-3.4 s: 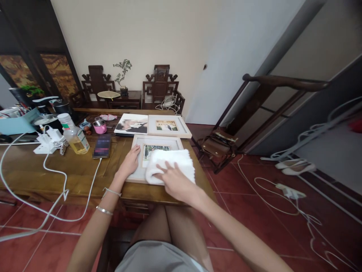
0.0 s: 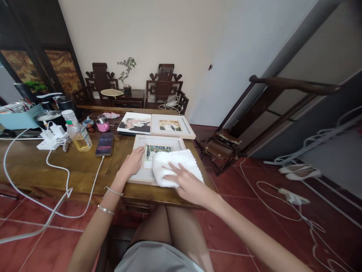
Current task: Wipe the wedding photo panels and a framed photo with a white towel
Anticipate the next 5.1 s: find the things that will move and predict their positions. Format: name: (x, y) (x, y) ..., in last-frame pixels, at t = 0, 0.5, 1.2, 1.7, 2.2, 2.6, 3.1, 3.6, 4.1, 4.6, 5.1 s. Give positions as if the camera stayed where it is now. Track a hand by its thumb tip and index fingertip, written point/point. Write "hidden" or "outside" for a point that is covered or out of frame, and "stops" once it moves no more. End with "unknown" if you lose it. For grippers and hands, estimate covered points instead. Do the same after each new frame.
white folded towel: (176, 167) (183, 148) (178, 139) (173, 164) (170, 154) (168, 159) (166, 162) (169, 151) (169, 165) (178, 135) (166, 139)
right hand: (184, 185)/(163, 177) (183, 161)/(170, 155) (177, 151)/(164, 144) (178, 182)/(158, 175) (169, 168)/(154, 162) (169, 173)/(153, 166) (165, 172)/(147, 168) (162, 164)/(151, 155) (174, 185)/(154, 180) (184, 151)/(171, 142) (167, 147)/(155, 145)

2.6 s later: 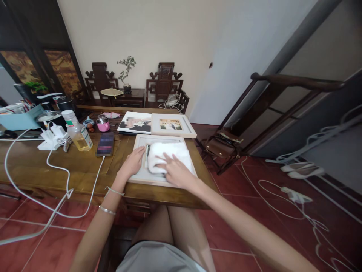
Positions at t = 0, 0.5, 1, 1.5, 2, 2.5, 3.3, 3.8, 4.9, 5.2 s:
white folded towel: (169, 158) (167, 161) (170, 150) (170, 165) (180, 134) (167, 138) (184, 156) (181, 158) (178, 161) (180, 141)
right hand: (170, 173)/(154, 165) (166, 172)/(148, 168) (163, 163)/(152, 154) (176, 185)/(155, 180) (186, 150)/(172, 141) (169, 147)/(156, 145) (186, 171)/(168, 162) (183, 174)/(164, 168) (189, 178)/(168, 174) (183, 156)/(169, 150)

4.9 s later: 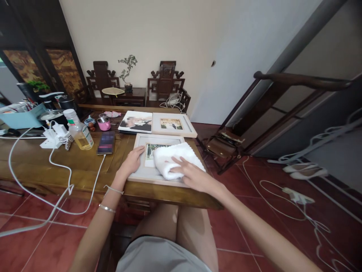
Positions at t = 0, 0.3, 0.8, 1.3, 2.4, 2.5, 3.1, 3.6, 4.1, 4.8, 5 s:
white folded towel: (177, 160) (179, 141) (181, 168) (182, 148) (180, 169) (179, 163) (185, 164) (173, 163) (163, 164) (159, 161) (182, 165)
left hand: (138, 156)/(147, 149) (137, 156)/(146, 149) (137, 156)/(146, 149) (138, 156)/(146, 148) (137, 156)/(146, 149) (137, 156)/(146, 149) (138, 156)/(147, 149) (137, 155)/(147, 148) (139, 155)/(147, 148) (142, 148)/(145, 142) (143, 155)/(148, 147)
right hand: (188, 177)/(168, 172) (182, 155)/(169, 149) (195, 188)/(172, 181) (182, 162)/(168, 156) (190, 189)/(166, 183) (189, 181)/(167, 175) (185, 176)/(166, 172) (177, 179)/(159, 176) (167, 183)/(150, 177) (161, 177)/(143, 173) (186, 183)/(166, 178)

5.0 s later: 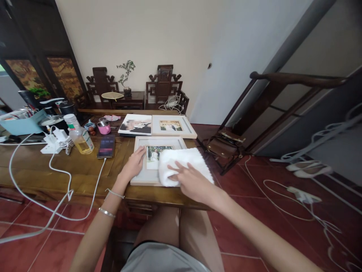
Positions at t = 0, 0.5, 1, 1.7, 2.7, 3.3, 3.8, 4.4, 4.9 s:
white folded towel: (183, 166) (162, 129) (183, 139) (186, 140) (174, 168) (183, 146) (183, 154) (184, 171) (175, 140)
right hand: (188, 185)/(167, 180) (166, 141)/(152, 139) (183, 147)/(172, 146) (189, 151)/(176, 143) (179, 184)/(159, 178) (181, 157)/(170, 152) (184, 166)/(169, 157) (187, 185)/(165, 181) (173, 152)/(160, 146)

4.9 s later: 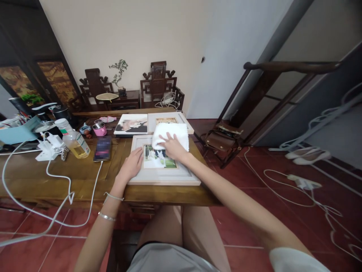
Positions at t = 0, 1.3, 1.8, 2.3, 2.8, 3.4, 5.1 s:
white folded towel: (171, 138) (189, 157) (148, 138) (186, 145) (183, 138) (182, 169) (179, 171)
right hand: (170, 150)/(157, 145) (196, 169)/(177, 169) (151, 146)/(140, 145) (190, 155)/(174, 154) (183, 149)/(171, 142) (190, 185)/(167, 178) (181, 183)/(162, 183)

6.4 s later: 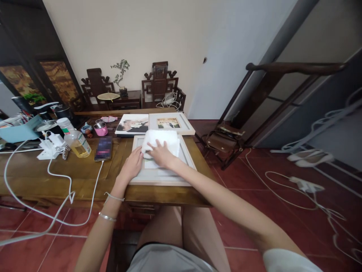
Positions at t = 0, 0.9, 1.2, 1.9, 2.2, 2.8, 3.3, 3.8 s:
white folded towel: (161, 144) (182, 142) (152, 137) (187, 150) (192, 165) (186, 152) (182, 141) (186, 171)
right hand: (158, 157)/(146, 153) (197, 162)/(177, 155) (157, 144)/(144, 142) (191, 161)/(174, 158) (201, 181)/(177, 174) (192, 166)/(173, 160) (179, 153)/(168, 143) (193, 188)/(170, 183)

